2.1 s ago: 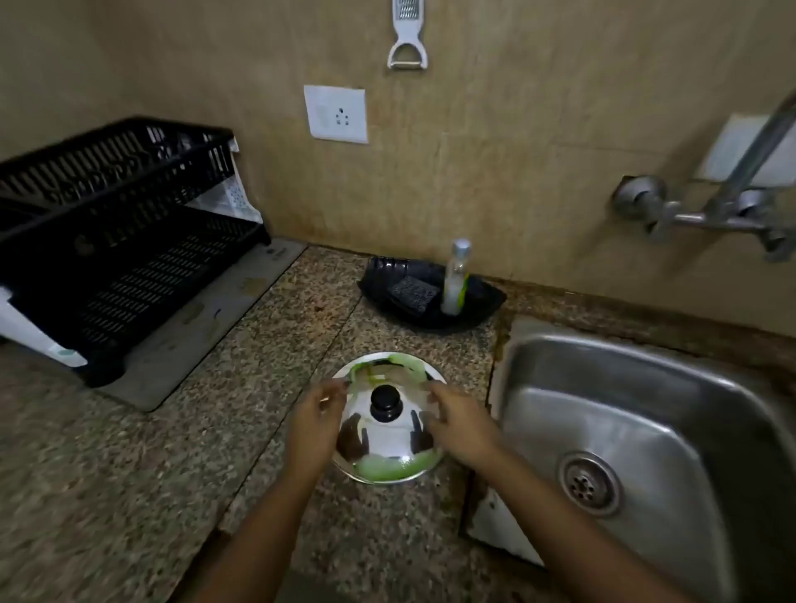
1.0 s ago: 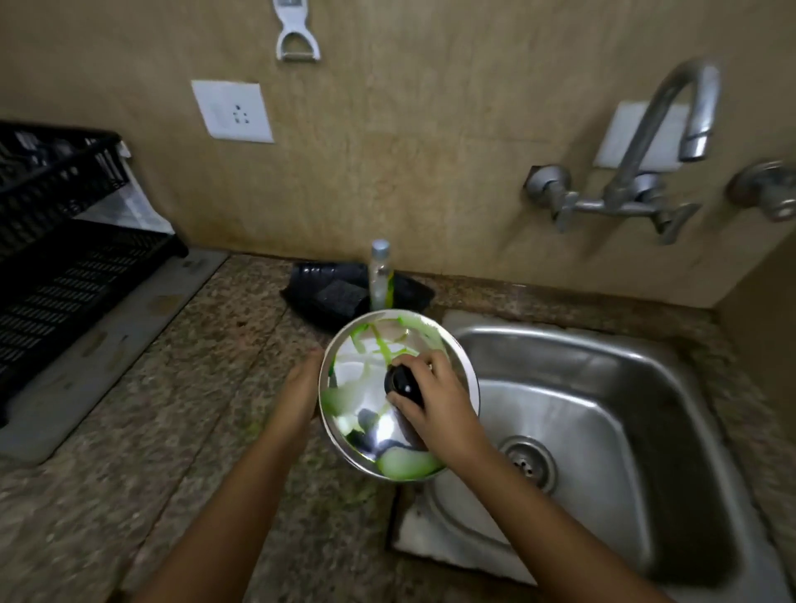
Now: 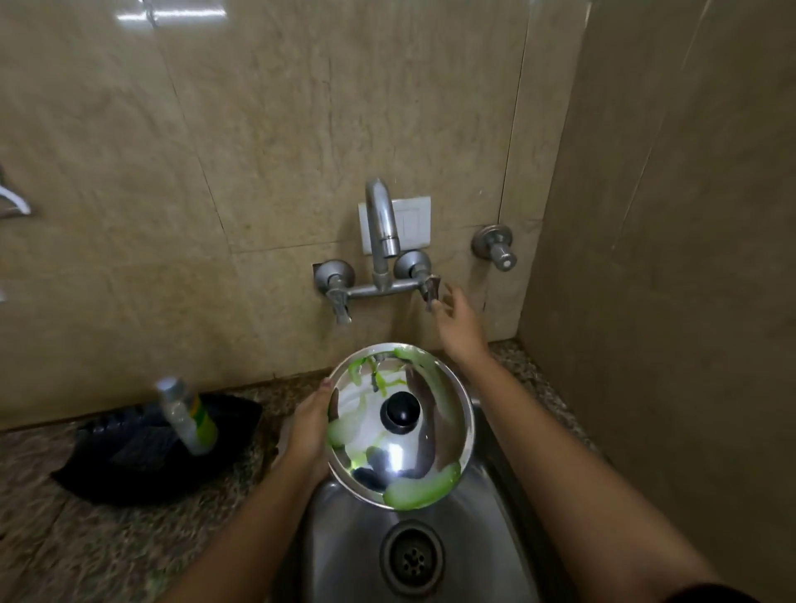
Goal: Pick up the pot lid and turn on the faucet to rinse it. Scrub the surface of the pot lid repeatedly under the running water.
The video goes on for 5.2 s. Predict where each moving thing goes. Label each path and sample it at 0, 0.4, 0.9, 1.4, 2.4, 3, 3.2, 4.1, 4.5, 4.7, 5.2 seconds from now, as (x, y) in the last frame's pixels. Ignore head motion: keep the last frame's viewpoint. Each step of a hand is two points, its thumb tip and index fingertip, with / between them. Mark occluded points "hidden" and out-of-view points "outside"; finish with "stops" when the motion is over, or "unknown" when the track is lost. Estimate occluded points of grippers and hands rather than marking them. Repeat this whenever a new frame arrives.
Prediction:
steel pot lid with black knob: (399, 425) (399, 420) (401, 420) (400, 429) (389, 407) (400, 404) (399, 417) (391, 404) (387, 412) (370, 411) (391, 399)
left hand: (334, 380)/(352, 388) (340, 368)/(359, 376) (340, 369)/(360, 376) (340, 373)/(359, 381) (319, 377)/(340, 382) (342, 356)/(355, 376) (348, 357)/(359, 379) (337, 361)/(346, 377) (326, 359)/(342, 380) (304, 378)/(323, 400) (325, 372)/(347, 390)
right hand: (430, 301)/(437, 290) (424, 268)/(418, 291) (393, 353)/(404, 341) (379, 373)/(391, 350) (431, 339)/(428, 338) (405, 328)/(406, 329) (380, 337)/(372, 333) (401, 325)/(407, 344) (399, 348)/(394, 331) (396, 428)/(393, 382) (407, 391)/(428, 359)

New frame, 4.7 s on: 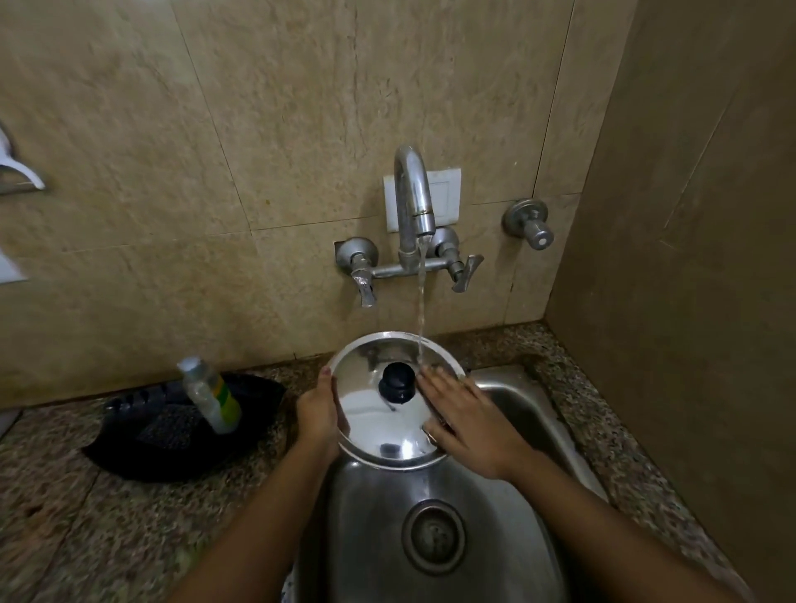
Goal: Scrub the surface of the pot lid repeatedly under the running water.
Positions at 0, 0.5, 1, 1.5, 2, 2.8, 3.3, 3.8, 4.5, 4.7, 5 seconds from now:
steel pot lid with black knob: (397, 399) (419, 387) (414, 397) (436, 393) (414, 418) (431, 399) (417, 394) (414, 396) (438, 411) (441, 424) (429, 425)
left hand: (328, 364)/(347, 386) (350, 359)/(372, 377) (344, 364)/(369, 385) (365, 352)/(390, 370) (348, 371)/(370, 414) (363, 370)/(381, 380) (343, 369)/(370, 384) (337, 371)/(366, 387) (374, 379)/(391, 394) (397, 395)/(397, 386) (386, 392)/(387, 385)
right hand: (424, 418)/(420, 370) (435, 379)/(456, 345) (403, 436)/(403, 401) (378, 408)/(371, 366) (428, 402)/(416, 392) (388, 434)/(374, 388) (394, 453)/(378, 403) (409, 436)/(394, 389) (427, 367)/(435, 326) (374, 370)/(357, 362) (409, 341)/(398, 341)

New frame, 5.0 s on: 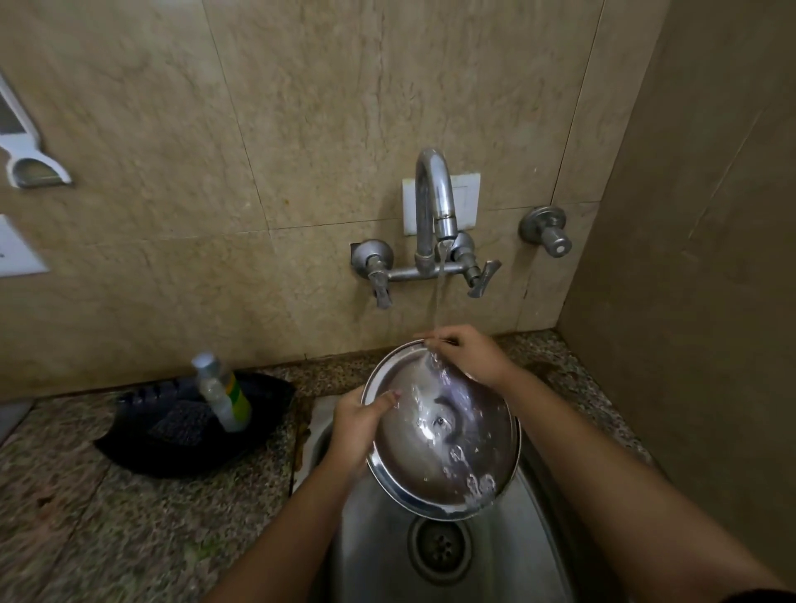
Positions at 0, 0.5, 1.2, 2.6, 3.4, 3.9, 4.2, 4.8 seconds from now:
steel pot lid with black knob: (442, 428) (442, 417) (442, 426) (436, 419) (453, 397) (452, 399) (427, 402) (439, 411)
left hand: (400, 393)/(400, 386) (406, 390)/(408, 387) (401, 382)/(405, 381) (399, 385)/(399, 379) (371, 365)/(397, 373) (370, 368)/(398, 380) (354, 372)/(379, 389) (361, 374)/(387, 393)
right hand: (424, 342)/(413, 342) (433, 331)/(424, 334) (430, 338)/(425, 341) (440, 331)/(434, 331) (380, 392)/(376, 350) (381, 398)/(380, 352) (442, 395)/(457, 346) (431, 369)/(454, 328)

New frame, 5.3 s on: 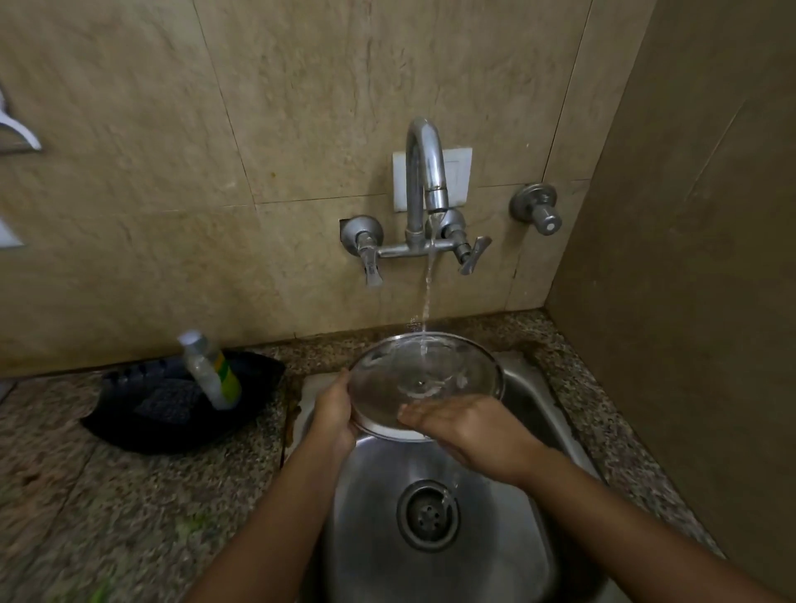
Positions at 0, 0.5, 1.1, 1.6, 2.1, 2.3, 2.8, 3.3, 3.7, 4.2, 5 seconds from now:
steel pot lid with black knob: (425, 385) (418, 388) (424, 391) (407, 368) (424, 365) (421, 392) (421, 378) (423, 372) (401, 354) (420, 371) (429, 376)
left hand: (351, 365)/(376, 377) (340, 369)/(368, 366) (367, 343)/(383, 359) (351, 336)/(365, 346) (367, 326)/(381, 335) (384, 322)/(395, 337) (370, 322)/(385, 335) (367, 324)/(385, 346) (345, 326)/(366, 344) (359, 326)/(375, 340) (379, 313)/(390, 342)
right hand: (428, 435)/(397, 417) (448, 320)/(446, 339) (407, 308)/(402, 312) (435, 291)/(441, 316) (441, 282)/(447, 302) (389, 314)/(416, 322) (412, 297)/(424, 307) (458, 366)/(444, 339) (446, 357)/(431, 333) (468, 325)/(470, 311) (426, 298)/(434, 311)

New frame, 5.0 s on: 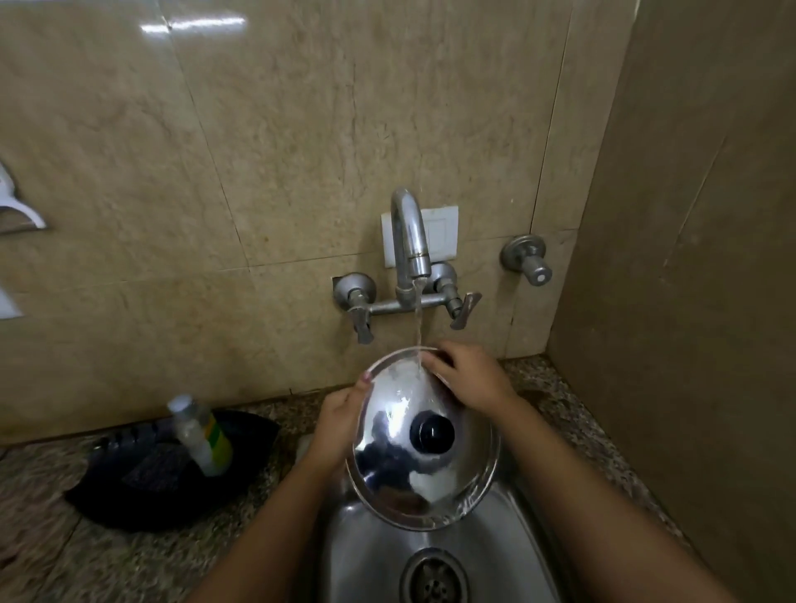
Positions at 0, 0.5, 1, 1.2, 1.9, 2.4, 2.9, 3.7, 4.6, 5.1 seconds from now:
steel pot lid with black knob: (424, 438) (406, 426) (388, 438) (384, 422) (419, 416) (415, 456) (423, 452) (420, 453) (402, 459) (410, 427)
left hand: (370, 372)/(383, 402) (364, 368)/(372, 387) (323, 410)/(336, 429) (320, 405)/(336, 417) (363, 403)/(375, 417) (389, 435)/(388, 417) (399, 420)/(398, 400) (362, 385)/(383, 397) (338, 417)/(365, 436) (354, 406)/(375, 407)
right hand: (418, 354)/(428, 366) (412, 338)/(429, 360) (436, 374)/(431, 387) (449, 379)/(439, 374) (460, 446)/(439, 418) (431, 400)/(435, 397) (387, 375)/(394, 377) (411, 355)/(421, 363) (425, 443)/(424, 445) (464, 376)/(454, 386)

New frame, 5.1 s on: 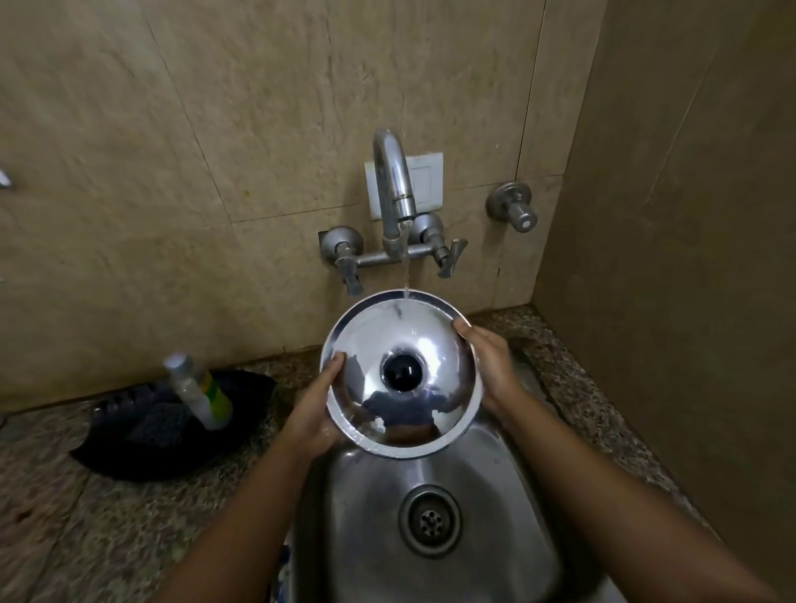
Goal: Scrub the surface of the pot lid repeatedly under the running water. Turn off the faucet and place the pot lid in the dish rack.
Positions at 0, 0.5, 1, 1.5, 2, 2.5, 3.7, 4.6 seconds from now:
steel pot lid with black knob: (402, 373) (440, 357) (391, 373) (391, 401) (388, 396) (402, 389) outside outside
left hand: (347, 356)/(367, 356) (394, 323)/(404, 334) (337, 339)/(348, 347) (344, 346)/(353, 360) (329, 353)/(341, 362) (330, 413)/(343, 410) outside outside
right hand: (452, 323)/(443, 334) (494, 316)/(484, 319) (438, 265)/(444, 260) (440, 267)/(449, 255) (444, 301)/(456, 281) (442, 381)/(433, 354) outside outside

